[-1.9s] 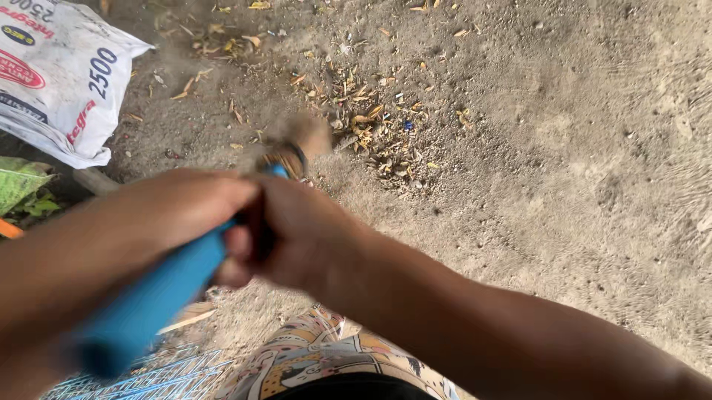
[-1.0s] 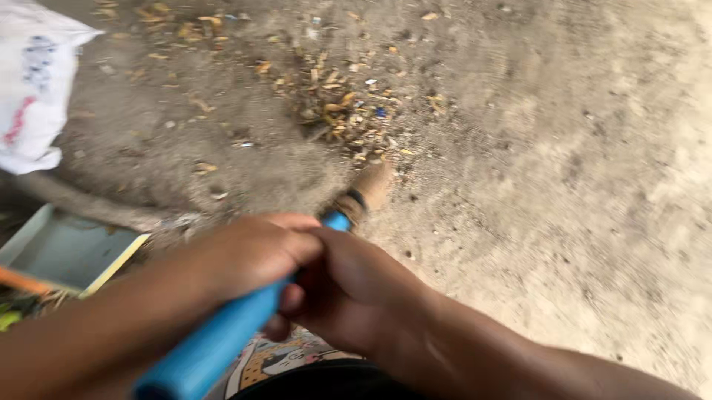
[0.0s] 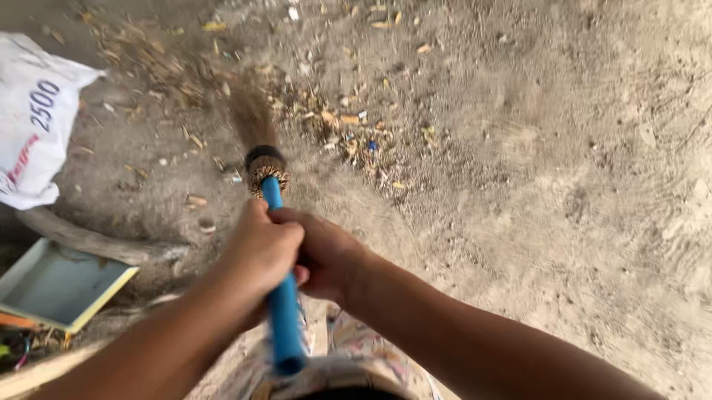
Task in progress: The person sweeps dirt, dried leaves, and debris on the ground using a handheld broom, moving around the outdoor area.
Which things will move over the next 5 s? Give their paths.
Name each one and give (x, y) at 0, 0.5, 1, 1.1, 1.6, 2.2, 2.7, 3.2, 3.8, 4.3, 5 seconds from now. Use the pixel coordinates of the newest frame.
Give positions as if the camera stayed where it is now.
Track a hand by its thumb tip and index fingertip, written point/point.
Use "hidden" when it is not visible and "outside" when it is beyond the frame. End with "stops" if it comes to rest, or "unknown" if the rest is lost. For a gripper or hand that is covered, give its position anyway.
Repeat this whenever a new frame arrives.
stick broom with blue handle: (270, 184) (372, 202) (360, 161) (415, 188) (428, 187) (489, 161) (332, 48) (387, 11) outside (505, 29) (548, 17)
left hand: (296, 228)/(288, 221) (366, 223)/(370, 228) (373, 196)/(360, 174) (401, 217)/(394, 198) (428, 207)/(432, 217) (476, 173)/(476, 186) (353, 70)/(361, 76) (358, 3)/(358, 21) outside/(429, 7) (506, 36)/(508, 37) (540, 18)/(539, 18)
right hand: (272, 213)/(265, 235) (354, 209)/(347, 224) (349, 183)/(344, 201) (387, 205)/(378, 217) (404, 194)/(409, 211) (457, 166)/(457, 179) (333, 66)/(343, 77) (350, 39)/(346, 40) (416, 1)/(422, 8) (475, 50)/(494, 50) (506, 41)/(521, 41)

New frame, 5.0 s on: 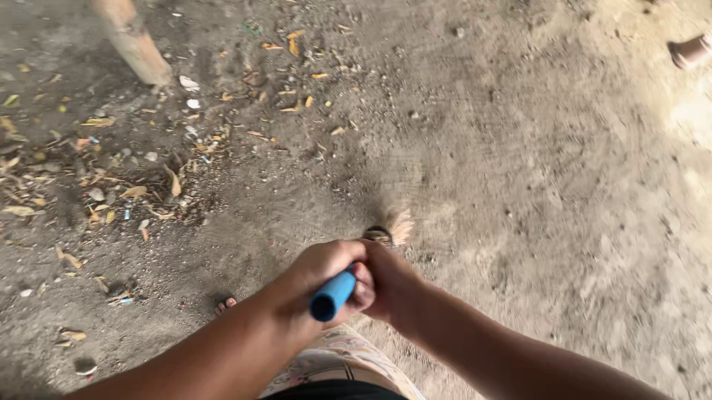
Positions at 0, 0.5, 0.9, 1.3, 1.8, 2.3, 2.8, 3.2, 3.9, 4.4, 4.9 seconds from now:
stick broom with blue handle: (376, 238) (314, 215) (346, 193) (281, 167) (337, 126) (248, 41) (281, 44) outside outside outside outside
left hand: (360, 252)/(358, 256) (344, 254)/(337, 246) (349, 207)/(353, 211) (322, 185)/(320, 195) (340, 137)/(336, 142) (262, 57)/(263, 71) (292, 49)/(295, 55) outside/(326, 1) outside outside (230, 1)/(236, 15)
right hand: (344, 247)/(353, 259) (320, 240)/(327, 261) (321, 205)/(334, 217) (299, 191)/(314, 208) (322, 144)/(335, 154) (272, 61)/(282, 78) (277, 64)/(290, 70) outside/(327, 9) (302, 11)/(325, 14) (263, 23)/(278, 22) (211, 11)/(222, 23)

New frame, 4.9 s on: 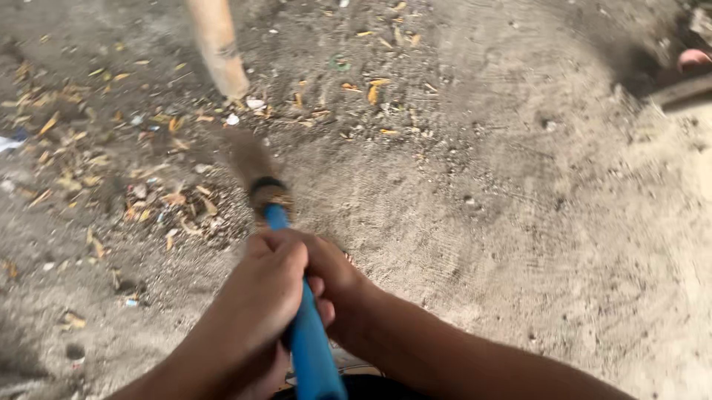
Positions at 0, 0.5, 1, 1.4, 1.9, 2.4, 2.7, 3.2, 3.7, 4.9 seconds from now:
stick broom with blue handle: (275, 212) (514, 214) (473, 143) (529, 149) (324, 46) (298, 16) outside outside (545, 16) outside
left hand: (301, 249)/(303, 254) (515, 222)/(513, 223) (525, 161)/(521, 172) (534, 153)/(532, 152) (343, 58)/(345, 64) (289, 32)/(288, 37) (310, 32)/(311, 35) outside (556, 8)/(551, 5) outside
right hand: (277, 241)/(283, 268) (499, 209)/(483, 215) (481, 171)/(464, 179) (511, 155)/(512, 164) (312, 70)/(323, 83) (264, 53)/(276, 56) (266, 23)/(266, 39) outside (518, 33)/(524, 39) outside

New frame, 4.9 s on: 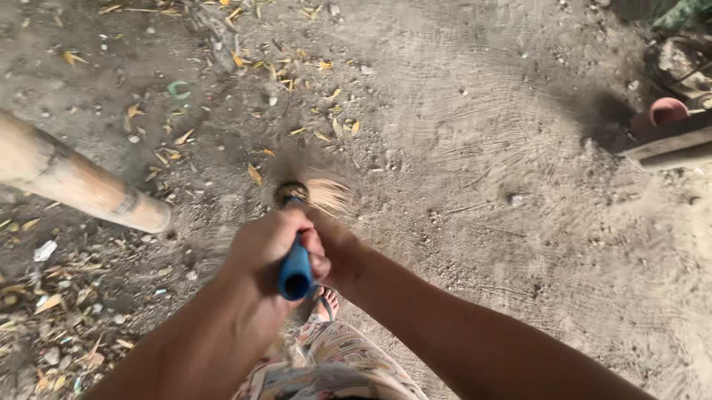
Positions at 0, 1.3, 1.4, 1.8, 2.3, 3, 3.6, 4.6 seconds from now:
stick broom with blue handle: (293, 201) (141, 129) (117, 140) outside outside (71, 91) (273, 9) outside
left hand: (317, 222)/(314, 224) (64, 157)/(49, 176) (39, 143)/(23, 160) outside outside (36, 69)/(23, 75) (243, 17)/(239, 17) outside
right hand: (300, 207)/(299, 228) (99, 158)/(79, 170) (85, 164)/(64, 176) outside outside (75, 91)/(58, 101) (263, 40)/(253, 53) outside

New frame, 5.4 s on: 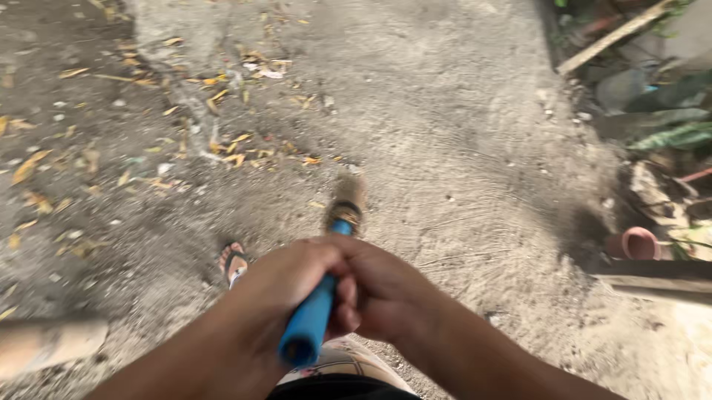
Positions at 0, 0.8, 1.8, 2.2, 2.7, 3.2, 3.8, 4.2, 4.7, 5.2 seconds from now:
stick broom with blue handle: (342, 227) (241, 148) (303, 133) (312, 154) (222, 124) (62, 135) (174, 71) (97, 23) outside outside
left hand: (340, 272)/(347, 276) (250, 195)/(249, 194) (309, 161)/(310, 165) (315, 167)/(321, 175) (233, 161)/(234, 171) (76, 153)/(86, 162) (142, 82)/(151, 89) (135, 37)/(143, 49) outside/(259, 0) outside
right hand: (319, 244)/(323, 260) (234, 191)/(238, 210) (311, 170)/(312, 201) (302, 166)/(320, 179) (224, 167)/(216, 185) (55, 171)/(51, 185) (149, 96)/(172, 103) (126, 55)/(122, 67) (263, 23)/(276, 25) outside

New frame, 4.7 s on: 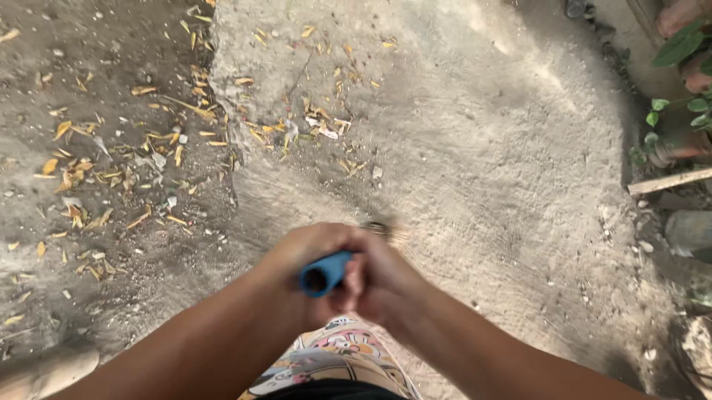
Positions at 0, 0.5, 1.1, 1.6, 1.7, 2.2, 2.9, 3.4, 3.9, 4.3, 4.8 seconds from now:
stick broom with blue handle: (373, 230) (334, 165) (343, 143) (424, 129) (445, 136) (347, 94) (347, 49) outside outside outside outside
left hand: (335, 227)/(339, 239) (354, 215)/(345, 222) (363, 160)/(364, 166) (424, 151)/(424, 155) (430, 141)/(440, 153) (383, 117)/(376, 122) (347, 57)/(354, 65) outside outside outside outside
right hand: (336, 236)/(349, 257) (328, 210)/(320, 222) (334, 164)/(333, 178) (411, 157)/(409, 168) (415, 146)/(426, 156) (353, 123)/(359, 135) (330, 75)/(349, 83) outside outside outside outside

